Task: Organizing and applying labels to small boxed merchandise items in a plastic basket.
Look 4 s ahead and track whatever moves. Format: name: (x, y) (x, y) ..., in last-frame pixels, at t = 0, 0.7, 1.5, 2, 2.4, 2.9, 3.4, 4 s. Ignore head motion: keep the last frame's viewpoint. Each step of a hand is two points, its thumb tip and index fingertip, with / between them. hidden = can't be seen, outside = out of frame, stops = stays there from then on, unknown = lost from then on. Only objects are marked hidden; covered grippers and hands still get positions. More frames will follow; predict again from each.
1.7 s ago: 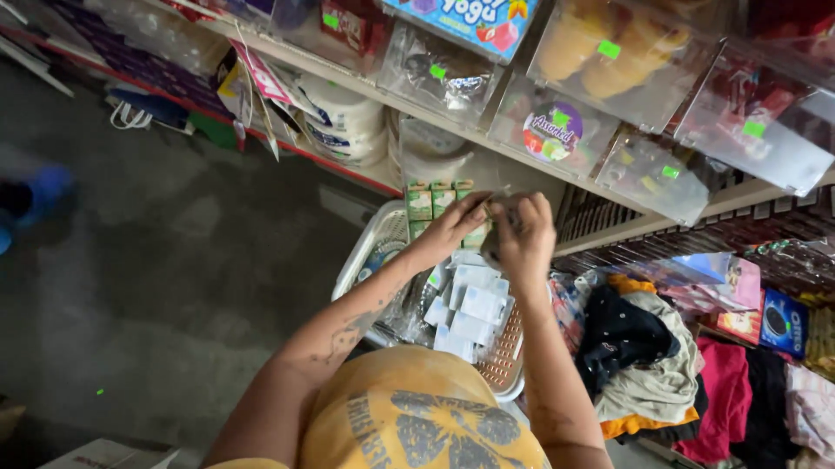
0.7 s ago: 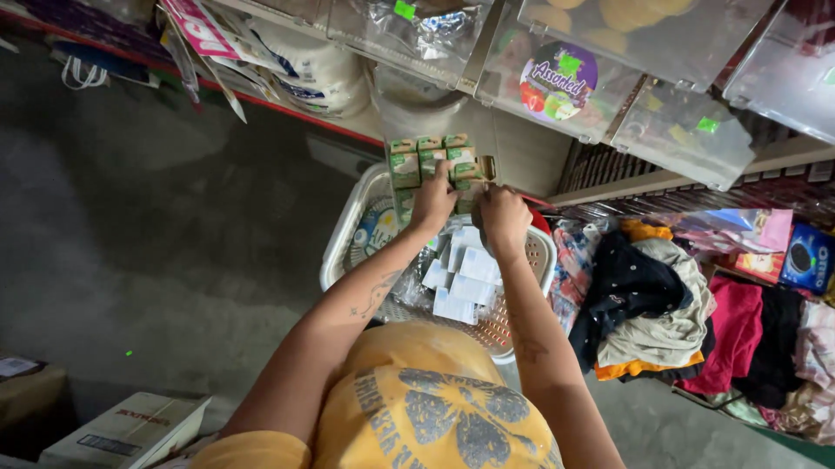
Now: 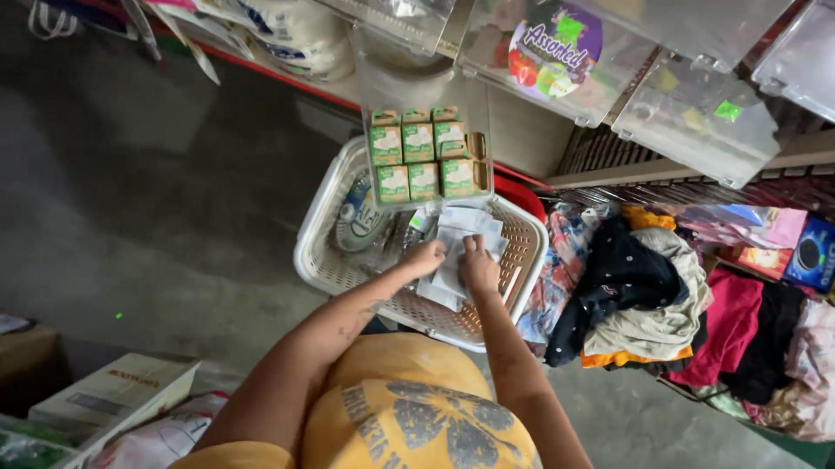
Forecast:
gray cleaning cloth: (467, 271) (549, 218) (430, 129) (407, 174) (445, 178) (431, 168) (488, 268) (484, 284)
blue blister pack: (451, 254) (497, 166) (418, 161) (396, 158) (387, 159) (418, 120) (405, 63) (405, 63)
left hand: (444, 258)/(442, 253) (473, 195)/(472, 166) (422, 182)/(431, 166) (389, 171)/(394, 148) (375, 140)/(393, 127) (404, 147)/(413, 92) (443, 246)/(443, 242) (481, 248)/(472, 223)
right hand: (466, 263)/(465, 244) (565, 208)/(582, 197) (434, 152)/(439, 124) (418, 149)/(437, 136) (441, 152)/(455, 127) (444, 125)/(453, 121) (472, 254)/(484, 243) (475, 276)/(492, 264)

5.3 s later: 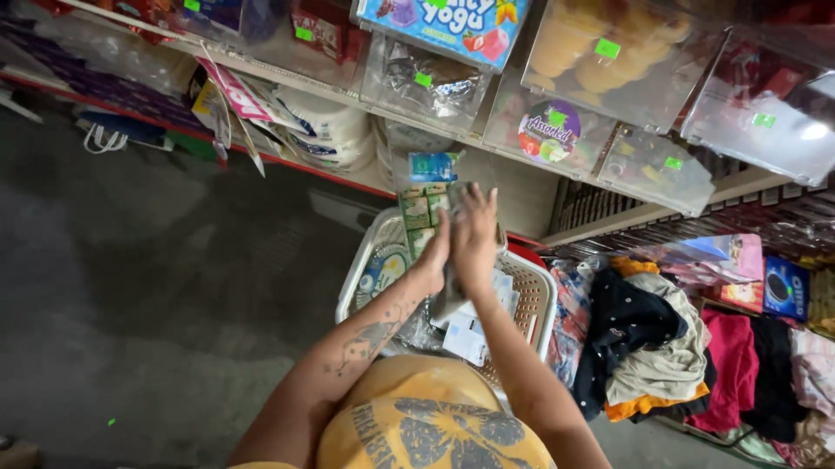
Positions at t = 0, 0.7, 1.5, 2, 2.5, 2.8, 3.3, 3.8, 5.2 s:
gray cleaning cloth: (453, 254) (454, 246) (458, 239) (495, 338) (468, 352) (500, 319) (519, 227) (494, 206) (459, 229)
blue blister pack: (447, 245) (434, 252) (445, 169) (459, 151) stops
blue blister pack: hidden hidden hidden (455, 334) (452, 353) (486, 327) (494, 224) (479, 213) (434, 180)
left hand: (446, 195)/(468, 218) (452, 218)/(444, 237) (446, 174)/(428, 158) (446, 314)/(442, 325) (453, 342)/(449, 346) (491, 308)/(485, 324) (501, 240)/(512, 232) (481, 223)/(486, 223) (433, 191)/(417, 176)
right hand: (465, 214)/(459, 193) (453, 227)/(465, 204) (461, 200)/(477, 182) (481, 333)/(487, 324) (466, 361)/(463, 344) (509, 327)/(505, 318) (528, 223)/(525, 213) (489, 216)/(491, 207) (451, 200)/(457, 202)

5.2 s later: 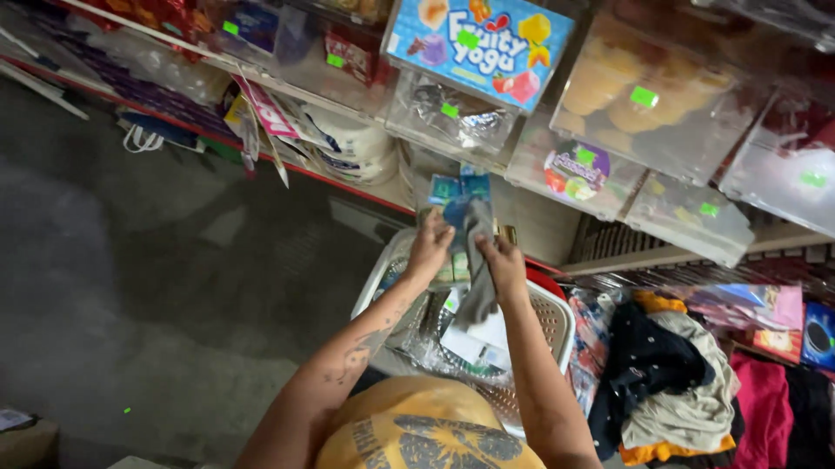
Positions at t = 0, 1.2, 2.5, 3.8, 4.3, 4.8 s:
gray cleaning cloth: (478, 267) (510, 355) (485, 234) (501, 232) (500, 360) (497, 366)
blue blister pack: (455, 212) (434, 186) stops
blue blister pack: hidden (500, 317) (460, 251) (475, 200) (479, 194) (479, 194)
blue blister pack: hidden hidden hidden hidden (465, 344) (481, 367)
left hand: (453, 228)/(438, 210) (478, 347)/(491, 317) (453, 218)/(464, 223) (459, 200)/(462, 187) (452, 347)/(445, 331) (487, 374)/(490, 367)
right hand: (471, 238)/(477, 239) (519, 370)/(534, 350) (472, 245)/(488, 219) (511, 210)/(535, 206) (492, 347)/(507, 331) (491, 350)/(495, 344)

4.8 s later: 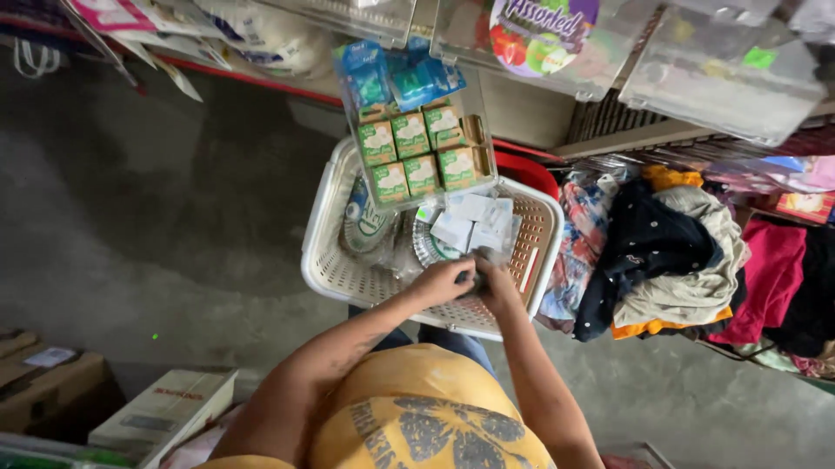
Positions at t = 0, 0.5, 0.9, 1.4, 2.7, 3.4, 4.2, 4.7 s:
gray cleaning cloth: (481, 271) (554, 183) (469, 139) (411, 132) (471, 245) (485, 278) (433, 144) (459, 121)
blue blister pack: (465, 275) (494, 172) (445, 134) (393, 113) hidden (386, 14) stops
blue blister pack: hidden hidden hidden hidden (444, 231) (461, 254) (421, 162) (419, 129)
left hand: (469, 284)/(473, 276) (480, 179)/(478, 176) (436, 166)/(445, 171) (390, 137)/(399, 136) (434, 245)/(431, 241) (455, 267)/(449, 243) (428, 173)/(436, 161) (414, 146)/(417, 133)
right hand: (473, 256)/(478, 247) (514, 191)/(557, 159) (457, 142)/(459, 152) (417, 161)/(397, 124) (461, 245)/(471, 224) (470, 273)/(470, 256) (423, 160)/(420, 132) (446, 151)/(455, 113)

